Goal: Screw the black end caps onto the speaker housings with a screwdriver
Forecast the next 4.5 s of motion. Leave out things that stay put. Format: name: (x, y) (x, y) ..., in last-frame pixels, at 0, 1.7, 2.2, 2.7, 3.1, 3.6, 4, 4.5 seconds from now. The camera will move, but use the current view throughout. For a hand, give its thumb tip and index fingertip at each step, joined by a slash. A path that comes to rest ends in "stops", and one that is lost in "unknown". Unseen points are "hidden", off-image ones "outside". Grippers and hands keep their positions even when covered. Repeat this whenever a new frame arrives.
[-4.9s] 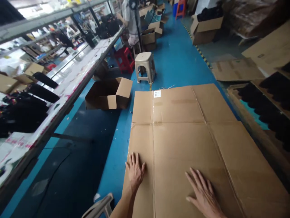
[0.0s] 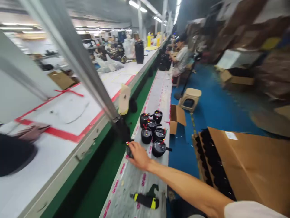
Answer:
black cylindrical speaker housing: (130, 151) hidden hidden (114, 176) stops
yellow and black utility knife: (145, 200) (147, 206) outside outside outside outside outside outside
right hand: (128, 160)/(126, 145) (144, 211)/(144, 207) outside outside outside outside outside outside

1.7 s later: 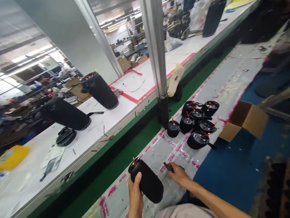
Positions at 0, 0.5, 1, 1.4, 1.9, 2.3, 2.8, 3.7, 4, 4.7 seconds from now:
black cylindrical speaker housing: (147, 180) (163, 208) outside outside outside outside outside outside outside outside
yellow and black utility knife: (169, 168) (178, 178) (182, 189) (184, 191) (184, 187) (188, 193) (189, 194) (185, 194) stops
left hand: (138, 170)/(135, 164) (151, 186)/(150, 176) (169, 200)/(156, 178) (168, 200)/(161, 178) (170, 202)/(157, 175) (176, 204)/(159, 174) (181, 208)/(159, 177) (176, 202)/(156, 177) (176, 204)/(155, 177) (172, 201)/(153, 180)
right hand: (165, 169)/(166, 168) (179, 181)/(172, 173) (186, 194)/(175, 188) (191, 190)/(178, 187) (194, 185)/(182, 184) (199, 185)/(185, 185) (203, 189)/(189, 186) (198, 190)/(187, 190) (200, 191)/(187, 191) (189, 191)/(181, 188)

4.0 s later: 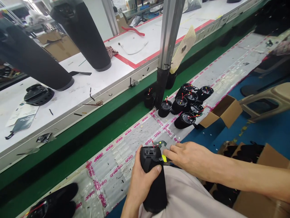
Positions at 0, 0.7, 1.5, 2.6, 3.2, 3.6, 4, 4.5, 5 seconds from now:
yellow and black utility knife: (166, 158) (168, 158) (164, 156) (161, 164) (161, 167) (159, 169) stops
left hand: (157, 164)/(141, 145) (154, 163)/(139, 148) (143, 160)/(143, 150) (145, 161)/(138, 149) (147, 163)/(134, 153) (137, 163)/(134, 153) (138, 161)/(135, 151) (138, 163)/(133, 153) (141, 163)/(132, 154)
right hand: (179, 156)/(168, 156) (170, 155)/(164, 153) (153, 152)/(154, 150) (163, 168)/(156, 161) (165, 170)/(160, 167) (161, 174)/(155, 167) (159, 171)/(153, 166) (159, 172)/(154, 167) (160, 171)/(156, 169)

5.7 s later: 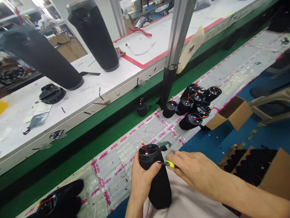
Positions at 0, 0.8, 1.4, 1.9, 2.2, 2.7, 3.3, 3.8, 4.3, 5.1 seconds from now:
yellow and black utility knife: (171, 164) (171, 162) (172, 161) (171, 161) (168, 160) (168, 162) (168, 162) (170, 162) (167, 161) (166, 161)
left hand: (159, 161)/(152, 151) (162, 161)/(149, 149) (163, 159)/(150, 147) (161, 161)/(146, 147) (159, 163)/(151, 150) (161, 163)/(152, 151) (161, 163)/(150, 151) (162, 163)/(149, 151) (161, 163)/(148, 150) (160, 165)/(153, 153)
right hand: (174, 166)/(169, 164) (180, 159)/(173, 159) (182, 158)/(174, 158) (184, 160)/(172, 159) (174, 159)/(170, 159) (172, 159)/(169, 160) (176, 158)/(169, 159) (180, 159)/(172, 160) (169, 159)/(169, 160) (168, 159)/(167, 160)

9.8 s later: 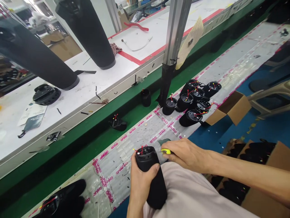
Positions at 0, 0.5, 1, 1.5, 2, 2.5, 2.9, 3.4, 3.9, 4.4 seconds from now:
black cylindrical speaker housing: (152, 177) (153, 177) (153, 176) (153, 175) (152, 176) (151, 178) (152, 176) (153, 175) (152, 178) (146, 168)
yellow and black utility knife: (168, 151) (162, 160) (162, 161) (162, 160) (161, 161) (165, 149) (163, 154) (160, 155) (162, 157) (163, 159)
left hand: (156, 162)/(141, 149) (160, 163)/(137, 148) (160, 163)/(138, 147) (159, 161)/(137, 148) (156, 161)/(137, 150) (142, 163)/(137, 149) (141, 162)/(141, 150) (148, 162)/(145, 149) (153, 162)/(143, 151) (150, 165)/(133, 151)
right hand: (164, 155)/(165, 156) (167, 156)/(164, 158) (168, 157)/(165, 160) (170, 156)/(166, 159) (171, 157)/(164, 158) (164, 150)/(165, 152) (163, 153)/(164, 154) (164, 152)/(161, 153) (171, 153)/(165, 155) (167, 154)/(160, 153)

